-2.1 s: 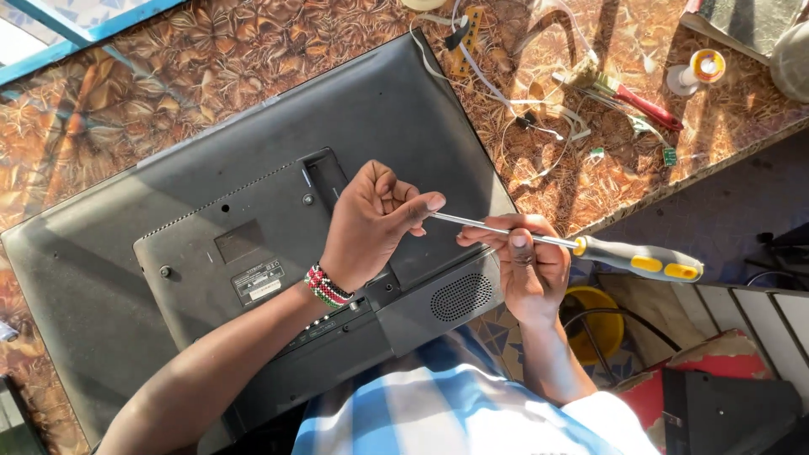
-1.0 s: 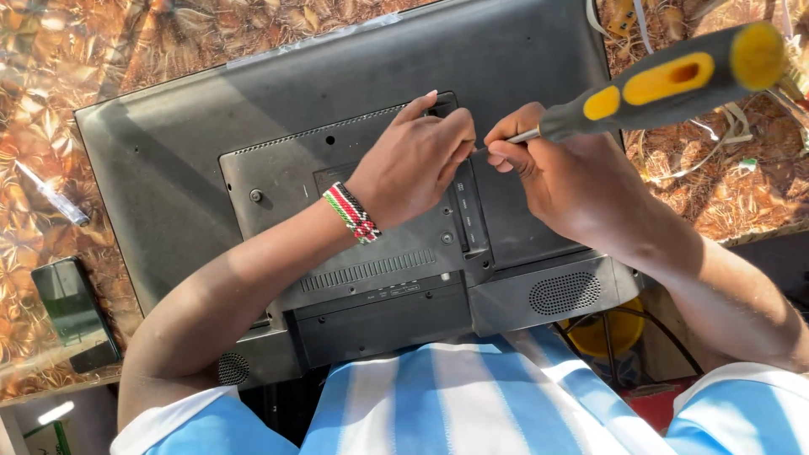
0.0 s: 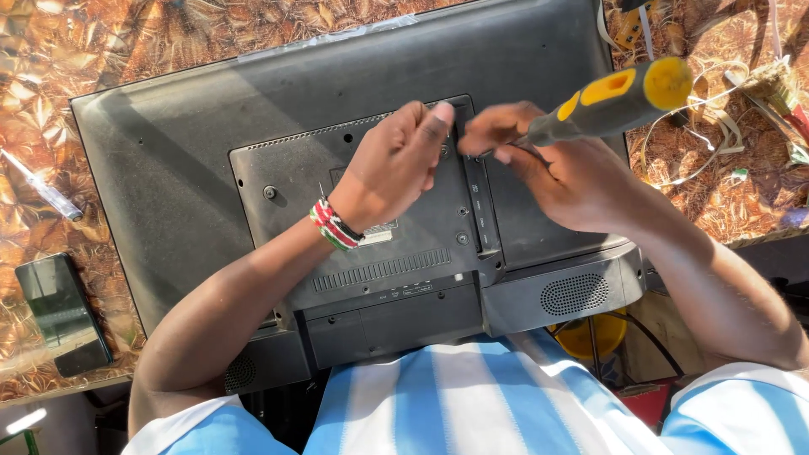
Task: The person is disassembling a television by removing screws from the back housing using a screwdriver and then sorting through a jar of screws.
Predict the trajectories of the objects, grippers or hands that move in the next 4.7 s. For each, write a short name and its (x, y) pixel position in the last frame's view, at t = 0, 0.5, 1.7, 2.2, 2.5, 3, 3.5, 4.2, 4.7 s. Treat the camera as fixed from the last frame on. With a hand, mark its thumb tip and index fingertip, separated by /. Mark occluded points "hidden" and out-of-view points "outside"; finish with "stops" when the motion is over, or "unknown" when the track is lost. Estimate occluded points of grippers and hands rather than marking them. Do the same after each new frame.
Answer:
yellow and grey screwdriver: (575, 114) (535, 134) hidden hidden hidden (512, 295) (450, 385) (550, 406) (779, 388)
small screw: hidden hidden hidden hidden (351, 286) (345, 310) (339, 333) hidden hidden
left hand: (447, 107)/(427, 150) (537, 165)/(505, 139) (520, 156)/(494, 170) (390, 240)/(433, 232) (344, 288)/(372, 288) (320, 305)/(342, 294) (333, 332)/(345, 326) (402, 366)/(425, 339) (518, 395)/(499, 422)
right hand: (499, 152)/(473, 137) (508, 155)/(492, 159) unknown

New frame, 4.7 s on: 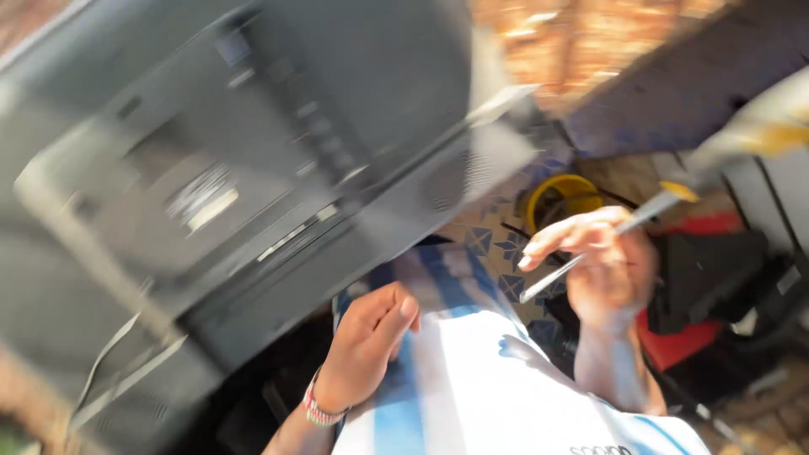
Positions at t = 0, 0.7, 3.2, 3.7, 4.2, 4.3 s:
yellow and grey screwdriver: (664, 200) outside outside outside outside outside
left hand: (412, 303)/(407, 337) (733, 23)/(724, 44) unknown
right hand: (595, 241)/(571, 247) outside/(781, 135) outside outside outside outside

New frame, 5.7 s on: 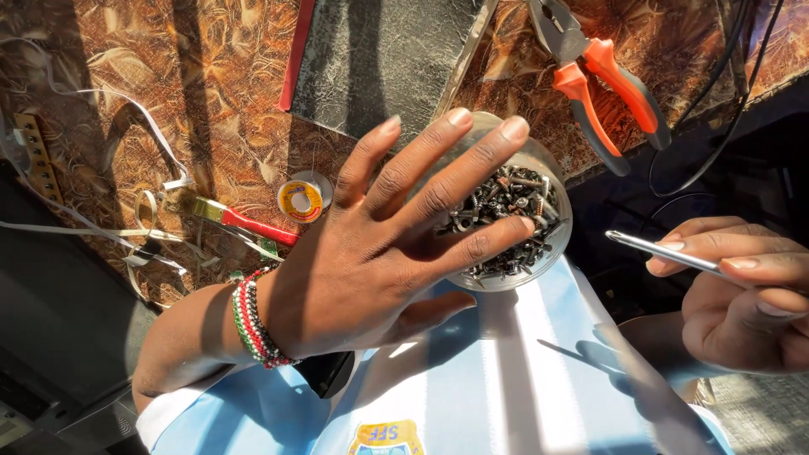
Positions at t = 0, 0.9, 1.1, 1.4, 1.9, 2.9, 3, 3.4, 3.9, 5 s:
yellow and grey screwdriver: (720, 269) (711, 258) (708, 257) (713, 270) (699, 280) (706, 267) (706, 265) (708, 260) (724, 267) (781, 293)
left hand: (493, 286)/(531, 220) (484, 310)/(521, 253) (481, 316)/(535, 257) (473, 318)/(497, 221) (488, 234)/(462, 260) (445, 280)/(444, 262) (449, 283)/(450, 259) (445, 300)/(484, 272) (440, 282)/(458, 273) (542, 247)/(545, 234)
right hand: (760, 307)/(744, 272) (693, 315)/(757, 272) (721, 303)/(741, 257) (627, 337)/(775, 283) (768, 316)/(706, 276) (762, 308)/(746, 279) (764, 305)/(738, 269) (770, 299)/(738, 255) (784, 299)/(750, 270) (781, 292)/(729, 264)

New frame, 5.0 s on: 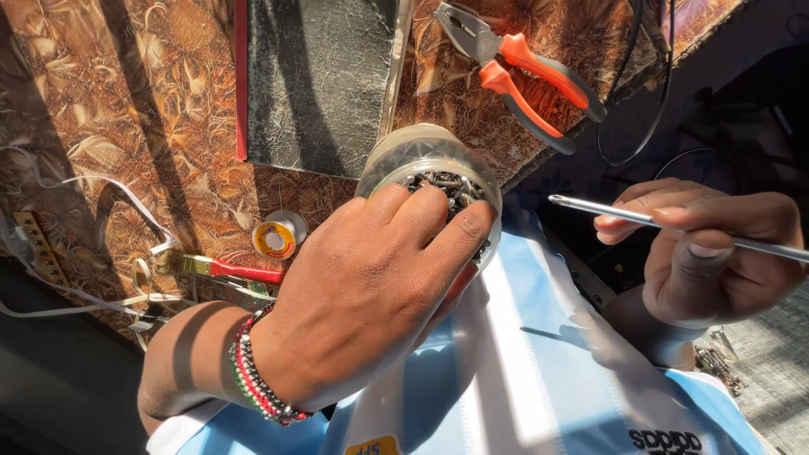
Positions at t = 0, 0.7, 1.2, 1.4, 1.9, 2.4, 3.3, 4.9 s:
yellow and grey screwdriver: (714, 236) (722, 239) (704, 233) (699, 234) (688, 230) (675, 227) (680, 224) outside
left hand: (466, 238)/(466, 225) (464, 246)/(464, 222) (433, 251)/(422, 218) (446, 259)/(431, 221) (433, 277)/(423, 263) (422, 278)/(419, 264) (420, 261)/(411, 233) unknown
right hand: (710, 236)/(664, 218) (712, 234)/(667, 215) (718, 240)/(674, 221) (709, 243)/(673, 221) (730, 246)/(676, 219) (722, 239)/(669, 217) (725, 236)/(671, 214) (713, 219)/(671, 198)

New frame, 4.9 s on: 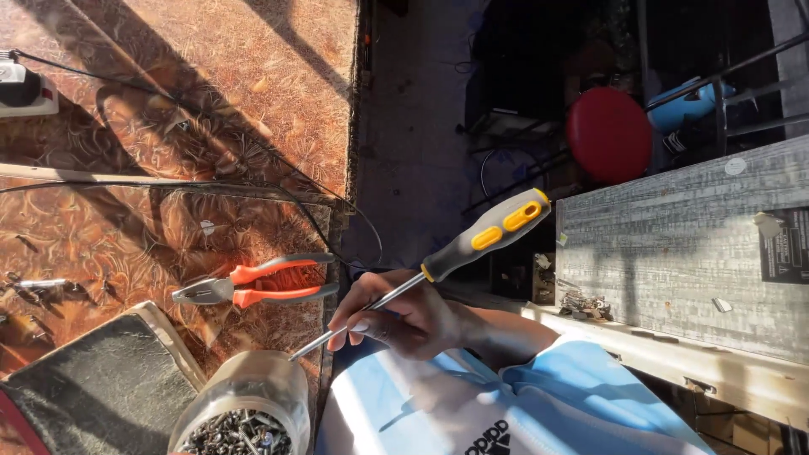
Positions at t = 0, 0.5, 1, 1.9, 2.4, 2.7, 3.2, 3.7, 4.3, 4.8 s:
yellow and grey screwdriver: (430, 272) (425, 278) (424, 288) (387, 304) (380, 306) (387, 300) (382, 305) stops
right hand: (354, 324)/(330, 329) (352, 331)/(333, 338) (349, 339)/(333, 344) (372, 318)/(365, 308) (365, 317)/(361, 308) (375, 310)/(368, 303) (370, 312)/(363, 308) (373, 310)/(365, 304) stops

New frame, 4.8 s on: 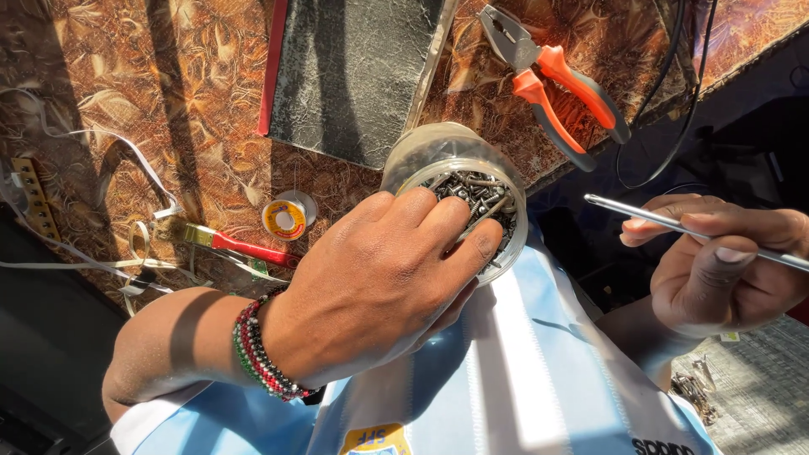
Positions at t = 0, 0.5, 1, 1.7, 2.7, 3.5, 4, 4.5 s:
yellow and grey screwdriver: (720, 241) (736, 241) (738, 241) (742, 239) (715, 231) stops
left hand: (470, 253)/(471, 243) (483, 255)/(454, 251) (480, 250)/(475, 256) (472, 254)/(459, 251) (473, 253)/(465, 240) (468, 267)/(496, 225) (452, 260)/(467, 234) (467, 232)/(484, 212)

